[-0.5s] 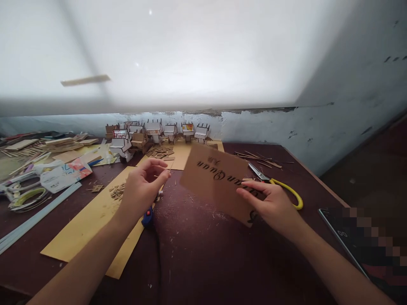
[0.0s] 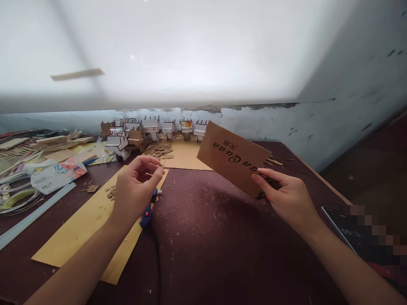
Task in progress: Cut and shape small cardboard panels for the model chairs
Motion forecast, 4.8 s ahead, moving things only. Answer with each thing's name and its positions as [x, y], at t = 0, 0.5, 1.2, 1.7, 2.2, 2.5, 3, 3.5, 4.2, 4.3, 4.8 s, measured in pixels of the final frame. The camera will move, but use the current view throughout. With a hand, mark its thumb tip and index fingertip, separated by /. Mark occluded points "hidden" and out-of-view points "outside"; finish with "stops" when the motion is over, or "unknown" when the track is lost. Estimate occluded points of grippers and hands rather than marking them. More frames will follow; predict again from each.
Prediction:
brown cardboard sheet with black lettering: [233, 158] [220, 218] [217, 244] [216, 245] [216, 246] [218, 250] stops
thin wooden toothpick: [163, 165] [172, 169] [185, 182] [215, 220] [221, 226] [218, 234] stops
left hand: [163, 169]/[159, 166] [171, 174]/[166, 170] [183, 188]/[182, 183] [199, 210]/[201, 207] [188, 205]/[191, 203] [188, 202]/[195, 202] [190, 199]/[194, 202] [191, 198]/[192, 203] [196, 197]/[192, 202] [196, 196]/[192, 201] [186, 189]/[184, 195]
right hand: [253, 176]/[252, 172] [251, 203]/[240, 200] [231, 229]/[221, 212] [214, 214]/[213, 228] [217, 214]/[222, 236] [213, 219]/[220, 240] [214, 220]/[222, 242] stops

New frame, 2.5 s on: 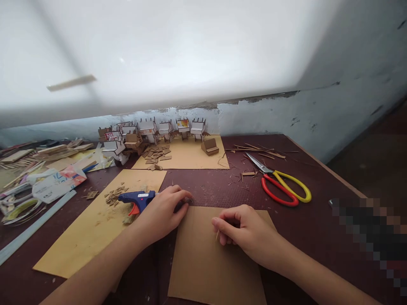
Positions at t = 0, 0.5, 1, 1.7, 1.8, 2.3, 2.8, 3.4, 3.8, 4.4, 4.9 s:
left hand: [186, 203]/[193, 203] [188, 200]/[193, 202] [189, 199]/[190, 204] [194, 197]/[191, 202] [194, 196]/[191, 201] [183, 189]/[182, 195] [173, 200]/[176, 203] [189, 193]/[185, 198] [182, 202]/[177, 209] [170, 199]/[171, 204] [178, 196]/[178, 201]

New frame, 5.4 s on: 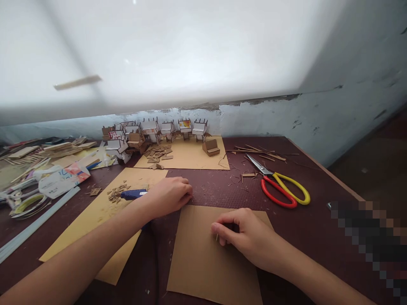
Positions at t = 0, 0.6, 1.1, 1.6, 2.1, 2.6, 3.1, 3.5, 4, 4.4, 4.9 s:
thin wooden toothpick: [217, 237] [217, 237] [217, 237] [219, 239] [218, 215] [215, 220] stops
left hand: [189, 195]/[187, 199] [189, 192]/[186, 196] [183, 193]/[187, 198] [169, 181]/[171, 186] [211, 216]/[215, 224] [215, 220]/[217, 232] [215, 219]/[217, 244] [215, 219]/[221, 249] [214, 219]/[224, 255] [214, 218]/[223, 263] [211, 213]/[224, 263]
right hand: [212, 224]/[221, 246] [213, 225]/[223, 247] [214, 225]/[223, 243] [219, 230]/[227, 244] [218, 214]/[217, 219] [217, 218]/[215, 227] [218, 222]/[208, 220] [219, 224]/[207, 222] [219, 223]/[207, 221] [220, 227]/[209, 224] [223, 223]/[213, 225]

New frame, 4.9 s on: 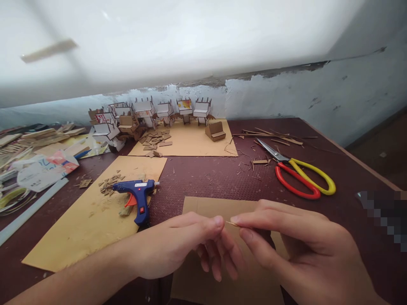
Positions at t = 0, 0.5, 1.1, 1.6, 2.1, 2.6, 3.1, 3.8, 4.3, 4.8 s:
thin wooden toothpick: [232, 224] [228, 228] [226, 229] [227, 229] [227, 230] [227, 229] [226, 230] [229, 231] [233, 231] [232, 236]
left hand: [225, 212]/[244, 276] [224, 213]/[243, 278] [224, 213]/[249, 288] [225, 213]/[250, 287] [226, 210]/[255, 300] [226, 210]/outside [227, 209]/outside [227, 209]/outside [226, 233]/[229, 223] [223, 237]/[227, 242]
right hand: [243, 226]/[231, 233] [239, 231]/[226, 238] [236, 234]/[221, 233] [241, 233]/[221, 230] [239, 236]/[223, 236] [240, 238]/[223, 237] [239, 238]/[226, 242] [237, 235]/[220, 232] [240, 231]/[228, 237] [239, 232]/[232, 250]

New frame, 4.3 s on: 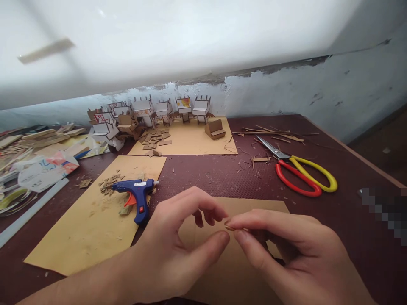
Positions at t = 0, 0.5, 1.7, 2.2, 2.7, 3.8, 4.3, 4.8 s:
thin wooden toothpick: [231, 229] [230, 235] [228, 237] [230, 236] [227, 237] stops
left hand: [224, 231]/[227, 221] [221, 235]/[225, 240] [225, 247]/[217, 288] [220, 240]/[215, 277] [226, 245]/[216, 287] [231, 265]/[222, 288] [224, 254]/[221, 285] [231, 268]/[221, 293]
right hand: [238, 229]/[226, 235] [237, 230]/[230, 248] [235, 229]/[229, 248] [235, 230]/[228, 244] [234, 232]/[225, 243] [234, 232]/[230, 252] stops

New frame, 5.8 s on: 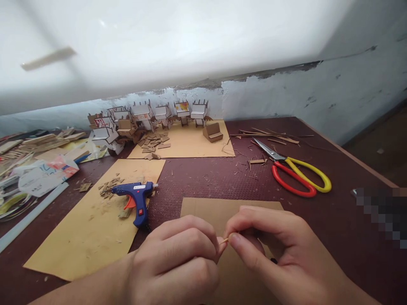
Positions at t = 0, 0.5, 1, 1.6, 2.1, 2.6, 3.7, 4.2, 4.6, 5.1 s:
thin wooden toothpick: [226, 240] [225, 240] [226, 238] [226, 240] [225, 240] [225, 240] [235, 219] [245, 223] [235, 231] [233, 232]
left hand: [226, 274]/[209, 293] [222, 285]/[207, 291] [226, 272]/[212, 290] [232, 283]/[214, 290] [227, 291]/[210, 295] [233, 283]/[214, 295] [214, 297]/outside [236, 206]/[229, 239] [236, 215]/[223, 245] [239, 216]/[223, 247]
right hand: [229, 232]/[226, 251] [228, 230]/[225, 249] [229, 230]/[225, 248] [232, 235]/[224, 248] [231, 234]/[223, 248] [230, 235]/[222, 247] [239, 213]/[236, 229] [251, 221]/[246, 235] [245, 227]/[238, 234] [243, 233]/[234, 235]

